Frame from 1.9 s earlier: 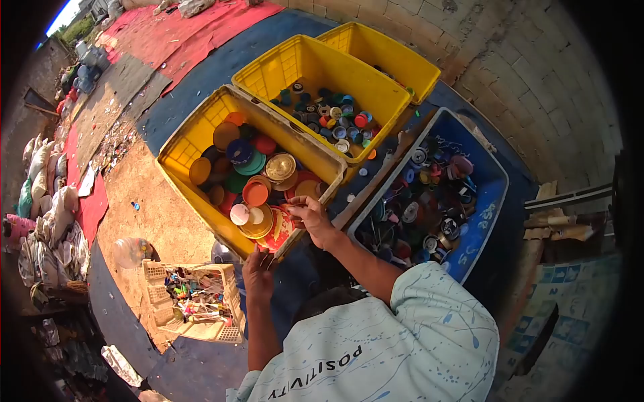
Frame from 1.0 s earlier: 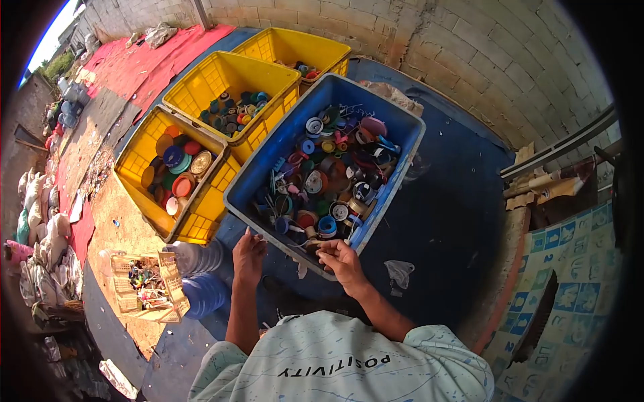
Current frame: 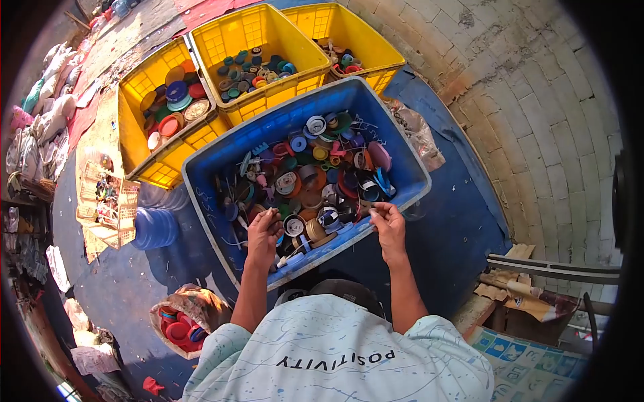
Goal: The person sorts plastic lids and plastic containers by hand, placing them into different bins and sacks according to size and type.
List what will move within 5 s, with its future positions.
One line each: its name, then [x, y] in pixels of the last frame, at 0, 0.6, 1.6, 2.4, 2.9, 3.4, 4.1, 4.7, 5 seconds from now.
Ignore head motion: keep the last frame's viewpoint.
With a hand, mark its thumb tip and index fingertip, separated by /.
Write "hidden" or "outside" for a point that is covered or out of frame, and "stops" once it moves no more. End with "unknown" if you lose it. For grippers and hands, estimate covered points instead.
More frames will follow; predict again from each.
light blue round lid: hidden hidden hidden [332, 161] [327, 158] [336, 154] [294, 37] hidden hidden
blue cap with pink tab: hidden hidden hidden hidden [283, 195] [309, 166] [272, 28] hidden hidden
left hand: [269, 212]/[273, 212] [243, 226]/[246, 225] [263, 233]/[266, 232] [269, 201]/[260, 201] [278, 199]/[278, 198] [309, 174]/[304, 174] [266, 44]/[267, 54] [284, 195]/[289, 196] [282, 212]/[287, 212]
right hand: [373, 211]/[375, 205] [331, 165]/[331, 158] [303, 147]/[296, 140] [342, 165]/[340, 160] [337, 161]/[333, 156] [347, 157]/[340, 155] [320, 51]/[318, 53] [353, 164]/[351, 162] [341, 203]/[336, 184]

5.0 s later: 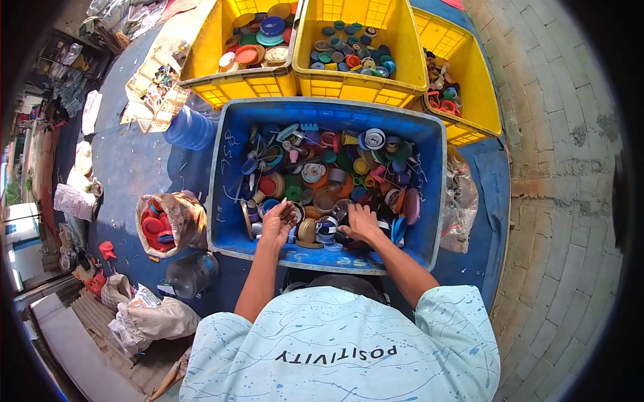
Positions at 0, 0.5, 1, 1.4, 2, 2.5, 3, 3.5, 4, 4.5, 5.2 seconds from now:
dark oval cap with teal centre: hidden [340, 209] [392, 198] [404, 217] [430, 218] [426, 249] [404, 310] [437, 309] [489, 226] [513, 121] hidden
grey cylindrical cap: [337, 176] [337, 176] [337, 176] [339, 174] [343, 182] [353, 228] [332, 264] [391, 284] [476, 209] [504, 104] hidden
left hand: [284, 201]/[289, 203] [290, 198]/[295, 201] [335, 179]/[323, 176] [350, 176]/[331, 166] [355, 185]/[337, 180] [354, 237]/[356, 227] [345, 284]/[329, 264] [394, 304]/[391, 288] [486, 216]/[481, 214] [515, 111]/[498, 118] [366, 220]/[370, 219]
right hand: [343, 226]/[352, 207] [341, 219]/[348, 205] [405, 201]/[394, 193] [418, 222]/[406, 212] [443, 221]/[433, 211] [438, 248]/[430, 238] [417, 310]/[408, 306] [448, 312]/[441, 306] [494, 231]/[488, 226] [521, 134]/[510, 129] [476, 204]/[474, 197]

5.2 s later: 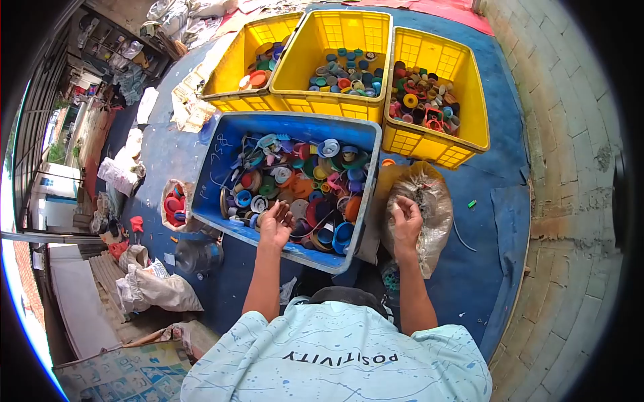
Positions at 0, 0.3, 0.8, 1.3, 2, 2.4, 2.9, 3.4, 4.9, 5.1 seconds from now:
purple round cap: hidden hidden hidden hidden [315, 193] [299, 197] [305, 201] [308, 196] hidden hidden
left hand: [276, 202]/[281, 203] [261, 196]/[266, 197] [229, 184]/[234, 184] [229, 190]/[233, 191] [266, 169]/[267, 171] [287, 173]/[271, 166] [288, 171]/[271, 170] [269, 174]/[279, 172] [312, 161]/[317, 166] [298, 187]/[302, 192]
right hand: [396, 205]/[398, 198] [348, 179]/[351, 172] [311, 203]/[320, 202] [311, 201]/[325, 202] [325, 189]/[322, 186] [309, 188]/[308, 188] [310, 199]/[313, 196] [312, 201]/[314, 200] [410, 189]/[416, 186] [350, 194]/[355, 189]

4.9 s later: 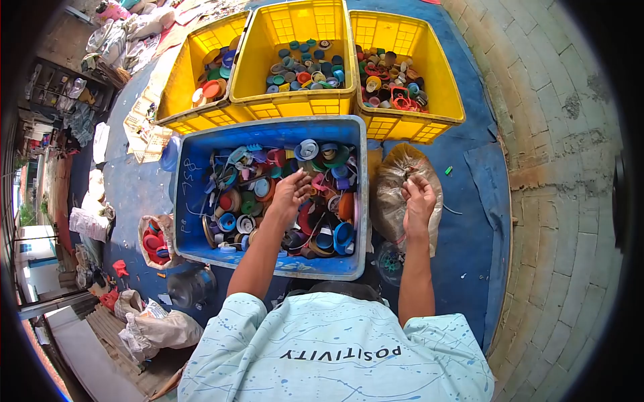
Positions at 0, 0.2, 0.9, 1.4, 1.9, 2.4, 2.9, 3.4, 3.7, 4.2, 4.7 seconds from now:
long thin black strip: hidden hidden hidden hidden [381, 250] [401, 297] hidden hidden hidden hidden hidden
left hand: [300, 170]/[305, 174] [288, 200]/[293, 204] [243, 214]/[249, 217] [311, 226]/[305, 225] [329, 223]/[322, 220] [389, 259]/[381, 258] [361, 227]/[358, 229] [251, 224]/[253, 226] [207, 231]/[211, 230] [218, 225]/[220, 225] [240, 220]/[243, 221]
right hand: [411, 180]/[414, 175] [354, 200]/[357, 193] [318, 215]/[327, 211] [320, 232]/[329, 222] [369, 259]/[370, 254] [406, 297]/[401, 297] [410, 297]/[407, 297] [322, 215]/[325, 217] [318, 216]/[321, 221] [317, 218]/[322, 220] [322, 217]/[324, 221]

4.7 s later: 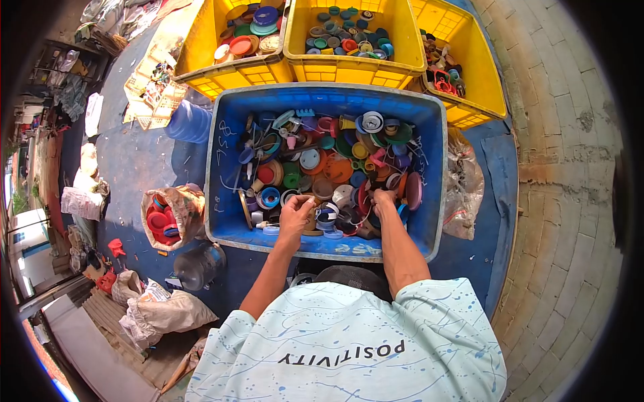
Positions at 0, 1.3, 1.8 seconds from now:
pump head with white tube: hidden [352, 191] [302, 196]
dark pump head with thin tube: hidden [404, 191] [338, 189]
left hand: [312, 199]/[312, 199] [348, 193]/[347, 195] [317, 211]/[319, 208]
right hand: [369, 194]/[372, 199] [401, 193]/[400, 194] [337, 194]/[334, 195]

